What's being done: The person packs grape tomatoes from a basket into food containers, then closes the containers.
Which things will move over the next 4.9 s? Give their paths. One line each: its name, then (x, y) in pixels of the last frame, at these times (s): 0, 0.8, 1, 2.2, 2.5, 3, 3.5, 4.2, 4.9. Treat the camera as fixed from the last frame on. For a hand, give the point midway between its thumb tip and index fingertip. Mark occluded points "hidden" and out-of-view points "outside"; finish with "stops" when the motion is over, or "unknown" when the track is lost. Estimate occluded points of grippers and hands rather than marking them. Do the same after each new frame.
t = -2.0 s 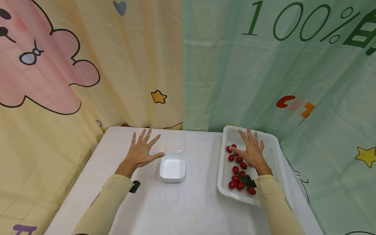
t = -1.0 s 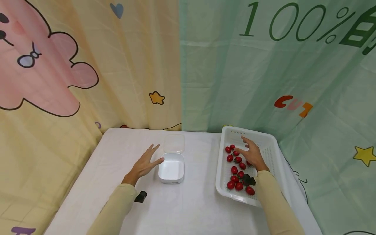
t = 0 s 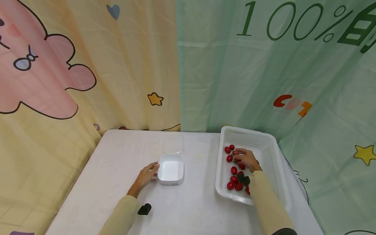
red grape tomato: (229, 159) (229, 159) (229, 159) (226, 159) (226, 158) (226, 155) (226, 152) (217, 148) (200, 150)
right hand: (234, 154) (229, 157) (227, 157) (224, 159) (225, 157) (225, 153) (226, 150) (216, 145) (198, 148)

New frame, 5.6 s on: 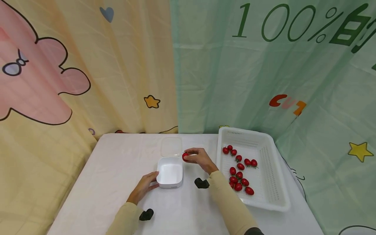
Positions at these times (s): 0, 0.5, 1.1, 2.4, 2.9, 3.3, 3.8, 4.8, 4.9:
red grape tomato: (185, 157) (179, 162) (175, 167) (163, 180) stops
right hand: (183, 156) (177, 161) (172, 166) (185, 158) (196, 154) (205, 154) (214, 155) (225, 168) (225, 170)

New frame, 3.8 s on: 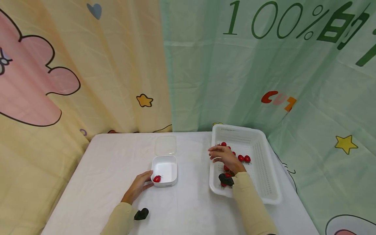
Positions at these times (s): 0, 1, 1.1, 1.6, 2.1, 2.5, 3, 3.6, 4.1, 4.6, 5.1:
red grape tomato: (224, 184) (224, 184) (224, 184) (224, 184) (224, 184) (224, 184) (219, 188) (216, 186) (216, 185) (217, 182) (215, 178)
right hand: (208, 153) (219, 165) (219, 167) (220, 173) (220, 178) (218, 182) (217, 186) (217, 187) (216, 184) (216, 180) (216, 177)

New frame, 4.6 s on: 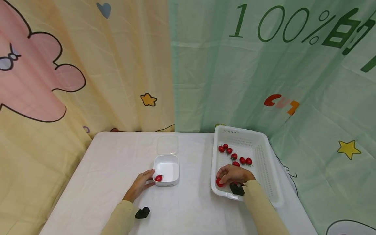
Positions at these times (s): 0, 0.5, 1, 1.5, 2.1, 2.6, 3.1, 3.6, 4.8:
red grape tomato: (220, 182) (219, 178) (219, 174) (216, 167) (204, 161) (191, 160) (182, 163) (175, 169) (165, 180)
right hand: (218, 181) (217, 178) (218, 173) (215, 166) (202, 159) (189, 159) (179, 161) (173, 168) (171, 169)

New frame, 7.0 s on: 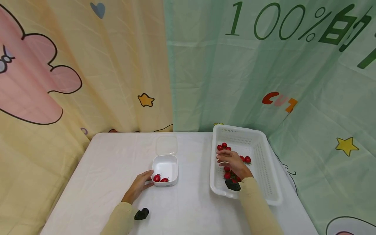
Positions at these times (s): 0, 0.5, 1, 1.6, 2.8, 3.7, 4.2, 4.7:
red grape tomato: (227, 176) (227, 176) (227, 176) (227, 176) (218, 183) (218, 180) (218, 175) (219, 168)
right hand: (216, 156) (224, 162) (225, 167) (222, 176) (217, 183) (216, 178) (216, 174) (215, 166)

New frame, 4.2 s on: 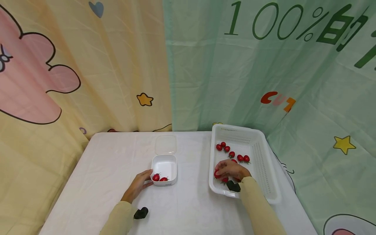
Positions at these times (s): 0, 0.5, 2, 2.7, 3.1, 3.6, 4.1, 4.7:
red grape tomato: (217, 174) (217, 167) (203, 157) (188, 158) (179, 162) (173, 165) (172, 170) (172, 170)
right hand: (215, 173) (214, 165) (201, 154) (185, 156) (175, 160) (170, 164) (175, 161) (189, 156)

